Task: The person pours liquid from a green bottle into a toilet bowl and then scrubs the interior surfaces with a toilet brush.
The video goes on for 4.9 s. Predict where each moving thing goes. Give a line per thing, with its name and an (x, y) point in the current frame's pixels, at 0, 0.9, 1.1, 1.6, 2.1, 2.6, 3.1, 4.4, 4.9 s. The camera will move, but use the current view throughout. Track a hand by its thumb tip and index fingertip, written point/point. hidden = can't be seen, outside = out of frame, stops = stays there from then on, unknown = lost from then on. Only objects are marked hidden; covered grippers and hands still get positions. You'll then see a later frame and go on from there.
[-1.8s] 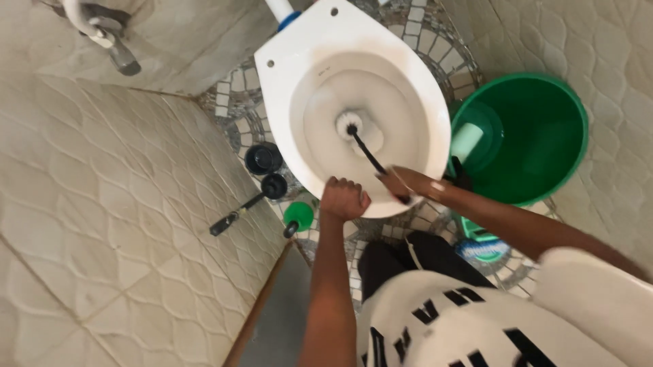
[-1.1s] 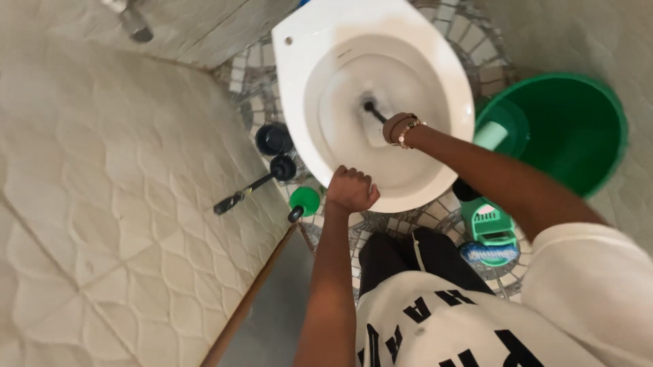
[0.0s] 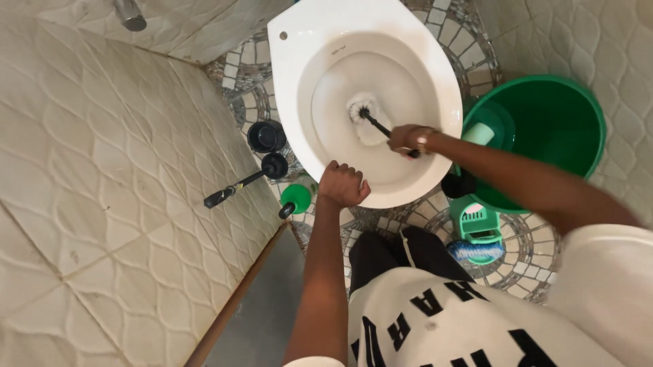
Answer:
black toilet brush with white bristles: (384, 129) (404, 161) (396, 180) (359, 156) (360, 132) (411, 141) (394, 133) (394, 150) (388, 127)
left hand: (364, 181)/(352, 184) (363, 177)/(351, 181) (363, 176)/(355, 175) (339, 165)/(307, 147) (332, 161)/(296, 149) (323, 156)/(289, 153) (400, 157)/(399, 135) (394, 137)/(385, 138) (398, 122)/(388, 120)
right hand: (407, 154)/(410, 152) (439, 181)/(438, 173) (438, 201)/(445, 200) (385, 197)/(395, 193) (382, 168)/(391, 168) (406, 168)/(409, 173) (396, 146)/(382, 143) (425, 134)/(417, 149) (386, 76)/(384, 91)

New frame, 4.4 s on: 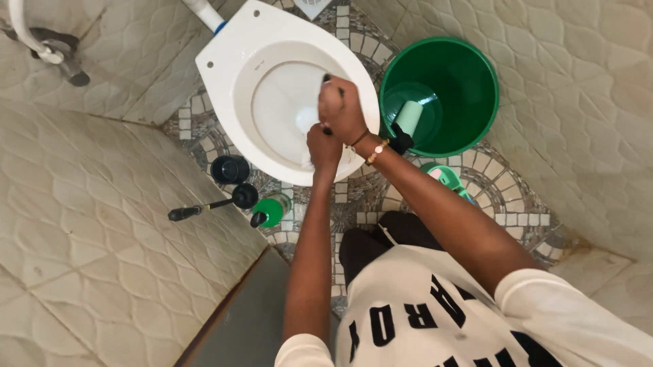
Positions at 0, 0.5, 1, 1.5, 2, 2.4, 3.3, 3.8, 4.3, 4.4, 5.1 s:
black toilet brush with white bristles: (324, 124) (317, 110) (334, 141) (314, 149) (342, 135) (350, 136) (336, 125) (339, 119) (333, 115) (335, 114) (317, 134)
left hand: (333, 122)/(328, 126) (332, 108)/(327, 111) (351, 137)/(350, 139) (332, 161)/(319, 143) (338, 179)/(328, 169) (335, 186)/(324, 172) (341, 189)/(327, 172) stops
right hand: (319, 89)/(321, 104) (284, 61)/(290, 75) (387, 112)/(381, 125) (348, 167)/(345, 163) (362, 143)/(365, 141) (368, 140)/(374, 136) (355, 131)/(358, 128) (362, 116)/(352, 120) (346, 119)/(351, 121) (357, 114)/(363, 117) (336, 151)/(338, 159)

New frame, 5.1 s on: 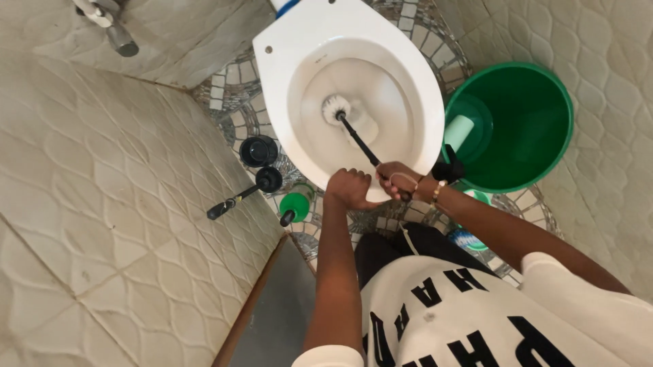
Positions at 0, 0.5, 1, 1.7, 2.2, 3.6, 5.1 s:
black toilet brush with white bristles: (364, 148) (360, 144) (390, 187) (376, 188) (384, 131) (371, 186) (392, 192)
left hand: (379, 206)/(361, 186) (377, 207)/(360, 183) (349, 174)/(344, 168) (333, 175)/(300, 168) (330, 174)/(300, 167) (320, 168)/(296, 160) (322, 167)/(296, 159)
right hand: (381, 170)/(382, 179) (377, 166)/(384, 181) (416, 201)/(423, 212) (397, 208)/(403, 218) (395, 159)/(395, 171) (401, 205)/(401, 211) (427, 214)/(428, 219)

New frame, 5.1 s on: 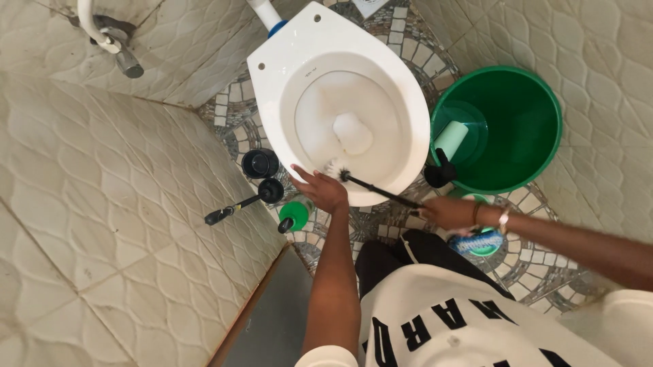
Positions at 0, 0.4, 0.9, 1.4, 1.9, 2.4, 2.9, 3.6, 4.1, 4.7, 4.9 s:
black toilet brush with white bristles: (384, 193) (352, 168) (386, 174) (348, 144) (392, 161) (391, 161) (400, 174) (395, 171) (405, 161) (404, 163) (441, 149)
left hand: (315, 172)/(291, 165) (315, 173)/(289, 166) (317, 171)/(292, 165) (318, 167)/(295, 160) (328, 169)/(308, 157) (391, 156)/(396, 158) (413, 161)/(393, 152) (397, 184)/(383, 162) (368, 208)/(340, 174) (363, 203)/(345, 166) (362, 203)/(344, 164)
right hand: (417, 213)/(420, 218) (375, 193)/(391, 195) (423, 187)/(436, 184) (354, 158)/(353, 177) (394, 175)/(387, 188) (390, 168)/(381, 179) (414, 170)/(389, 190) (381, 165)/(392, 180) (448, 99)/(450, 120) (441, 122)/(443, 143) (479, 100)/(482, 126)

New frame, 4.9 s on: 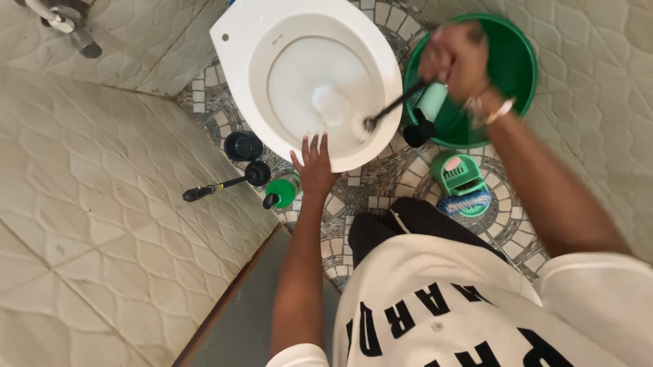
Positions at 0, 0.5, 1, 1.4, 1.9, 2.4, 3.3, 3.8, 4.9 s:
black toilet brush with white bristles: (406, 96) (363, 132) (353, 116) (370, 118) (335, 110) (360, 111) (349, 109) (385, 101) (353, 145)
left hand: (346, 173)/(323, 134) (335, 167)/(335, 133) (330, 167)/(336, 132) (339, 166)/(329, 130) (340, 168)/(327, 129) (331, 166)/(332, 130) (328, 167)/(335, 135) (330, 168)/(332, 145) (333, 163)/(330, 151)
right hand: (436, 37)/(444, 66) (438, 98)/(439, 118) (418, 80)/(420, 99) (437, 67)/(437, 88) (395, 93)/(391, 110) (403, 65)/(405, 88) (393, 68)/(399, 88) (403, 59)/(412, 82) (342, 208)/(335, 205)

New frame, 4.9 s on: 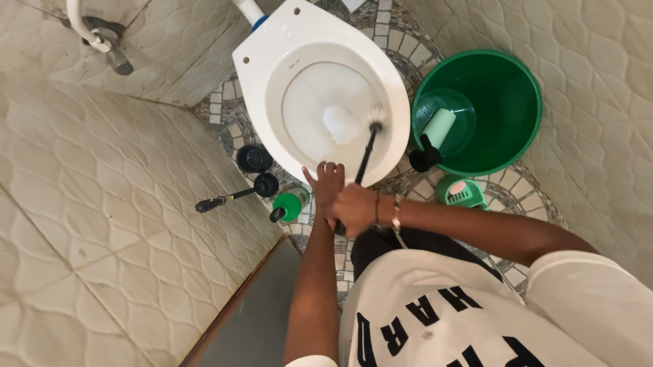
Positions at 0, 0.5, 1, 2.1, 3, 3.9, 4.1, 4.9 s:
black toilet brush with white bristles: (362, 166) (367, 137) (379, 154) (374, 168) (337, 162) (377, 169) (357, 155) (351, 138)
left hand: (342, 181)/(339, 170) (338, 187)/(340, 173) (351, 190)/(339, 166) (392, 170)/(385, 162) (351, 181)/(338, 157) (327, 184)/(329, 152) (325, 183)/(332, 152) (326, 185)/(333, 171)
right hand: (348, 226)/(342, 223) (380, 200)/(375, 197) (390, 217)/(383, 213) (404, 156)/(406, 170) (369, 190)/(365, 178) (410, 177)/(402, 169) (384, 162)/(385, 162) (364, 152)/(375, 150)

